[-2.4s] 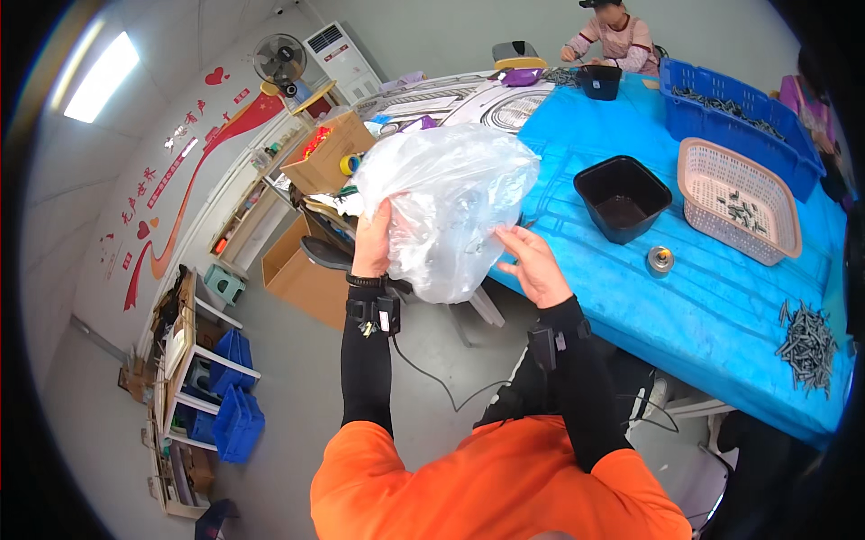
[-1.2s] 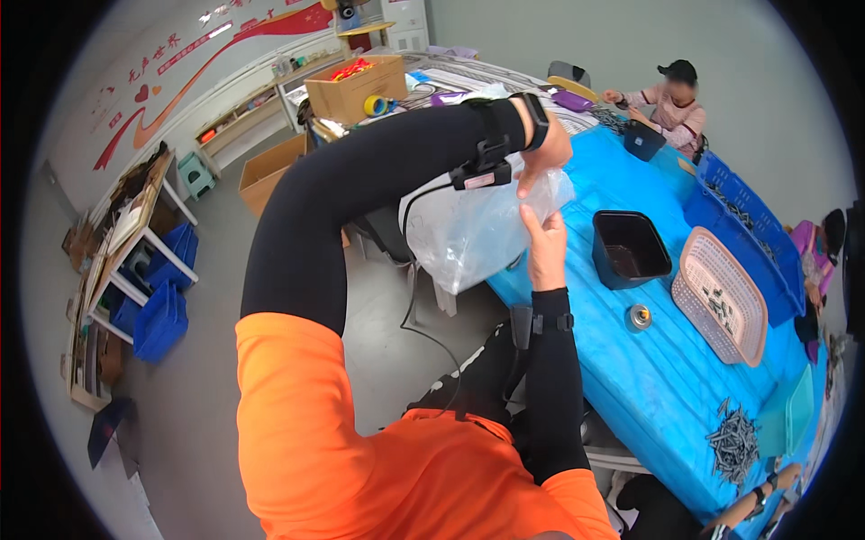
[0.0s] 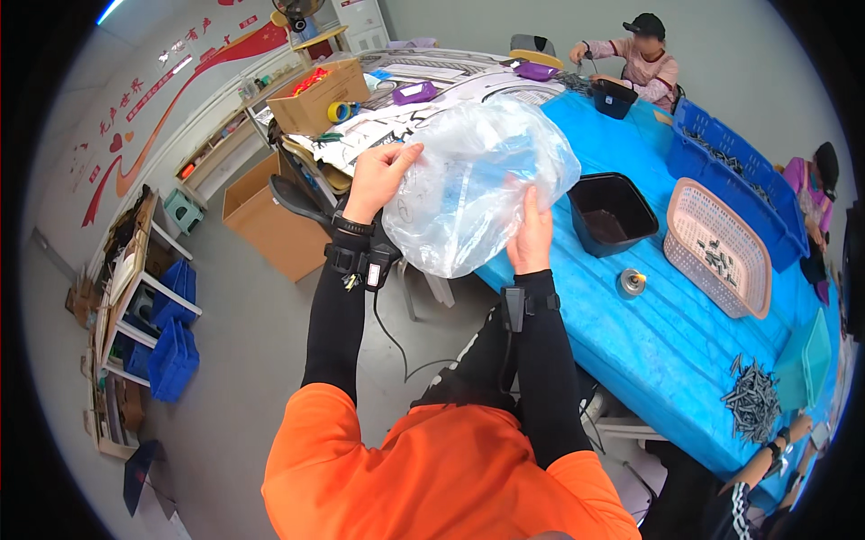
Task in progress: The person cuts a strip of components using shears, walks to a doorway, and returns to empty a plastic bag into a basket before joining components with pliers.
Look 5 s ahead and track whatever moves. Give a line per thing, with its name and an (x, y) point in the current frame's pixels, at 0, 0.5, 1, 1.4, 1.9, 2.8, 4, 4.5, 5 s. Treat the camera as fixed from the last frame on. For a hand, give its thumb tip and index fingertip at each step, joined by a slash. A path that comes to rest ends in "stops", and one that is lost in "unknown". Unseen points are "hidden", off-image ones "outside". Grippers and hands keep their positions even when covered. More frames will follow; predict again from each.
clear plastic bag: (476, 185) (475, 184) (477, 185) (478, 186) (479, 188) (480, 193) (482, 213) (448, 241) (431, 195)

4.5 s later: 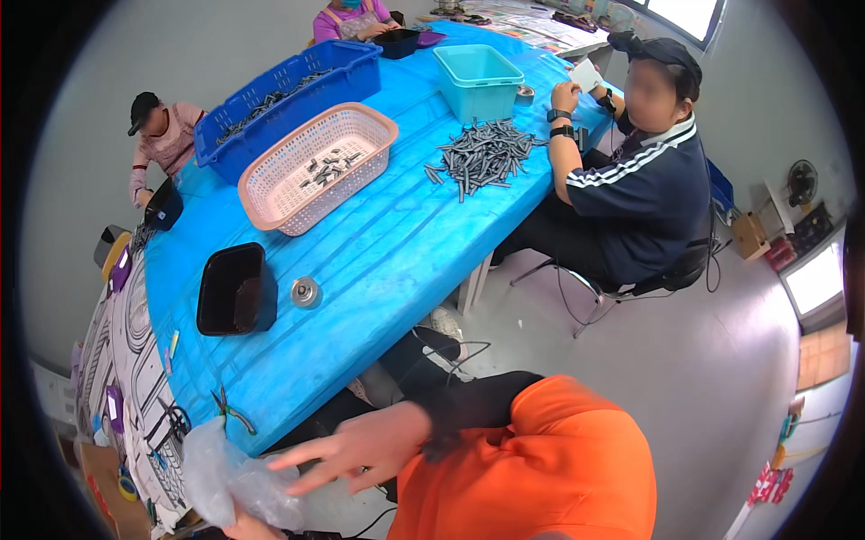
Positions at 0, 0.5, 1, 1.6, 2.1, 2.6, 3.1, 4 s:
clear plastic bag: (236, 482) (198, 480) (178, 457) (152, 371) (144, 303) (188, 282) (191, 270) (196, 263)
left hand: (225, 485)/(216, 473) (201, 481)/(192, 470) (168, 461)/(164, 450) (146, 354)/(147, 346) (138, 319)/(143, 310) (185, 322)/(181, 306) (188, 308)/(176, 292) (193, 313)/(186, 294)
right hand: (358, 490)/(300, 492) (511, 258)/(515, 215) (499, 229)/(492, 185) (490, 243)/(482, 218) (451, 236)/(441, 223) (455, 236)/(444, 227) (441, 236)/(423, 189) (440, 241)/(473, 193)

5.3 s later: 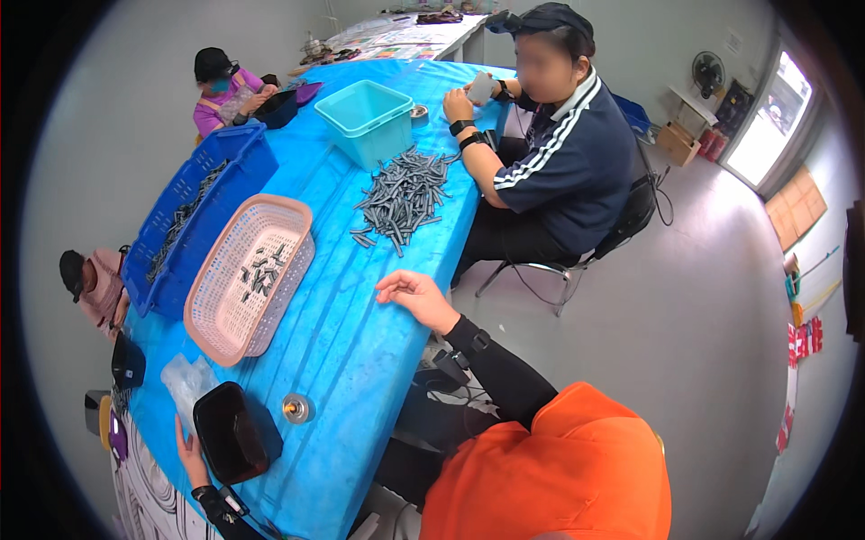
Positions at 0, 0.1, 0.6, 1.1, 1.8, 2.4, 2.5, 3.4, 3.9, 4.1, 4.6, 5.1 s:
green-handled needle-nose pliers: (268, 529) (268, 529) (268, 529) (268, 529) (302, 538) (336, 482) (335, 480) (329, 466) (335, 464) (330, 469) (327, 473) (320, 477)
small gray tube component: hidden hidden hidden hidden hidden (396, 237) (383, 268) (370, 441) (372, 438) (367, 440) (361, 440) (343, 412)
left hand: (196, 434)/(177, 415) (190, 437)/(172, 419) (218, 516)/(200, 507) (304, 528)/outside outside/(303, 531) (378, 474)/(357, 464) (377, 468)/(358, 460) (364, 446)/(348, 446) (370, 445)/(354, 445) (365, 446)/(349, 446) (360, 448)/(341, 449) (347, 452)/(328, 451)
right hand: (394, 294)/(380, 285) (396, 293)/(383, 285) (396, 299)/(401, 307) (412, 272)/(411, 278) (403, 238)/(414, 230) (397, 241)/(395, 235) (385, 265)/(381, 260) (377, 434)/(378, 432) (376, 438)/(381, 432) (369, 437)/(370, 433) (368, 435)/(367, 434) (349, 409)/(349, 406)

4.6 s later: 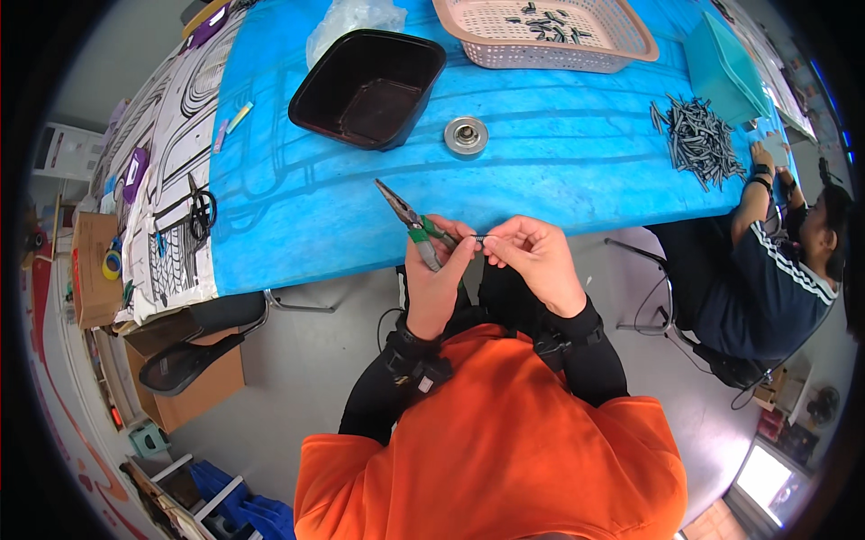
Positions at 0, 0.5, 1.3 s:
small gray tube component: (480, 238) (492, 197) (485, 136)
left hand: (470, 242)/(452, 222) (453, 230)/(438, 210) (453, 234)/(444, 207)
right hand: (493, 241)/(490, 239) (504, 202)/(505, 199) (497, 142)/(499, 141)

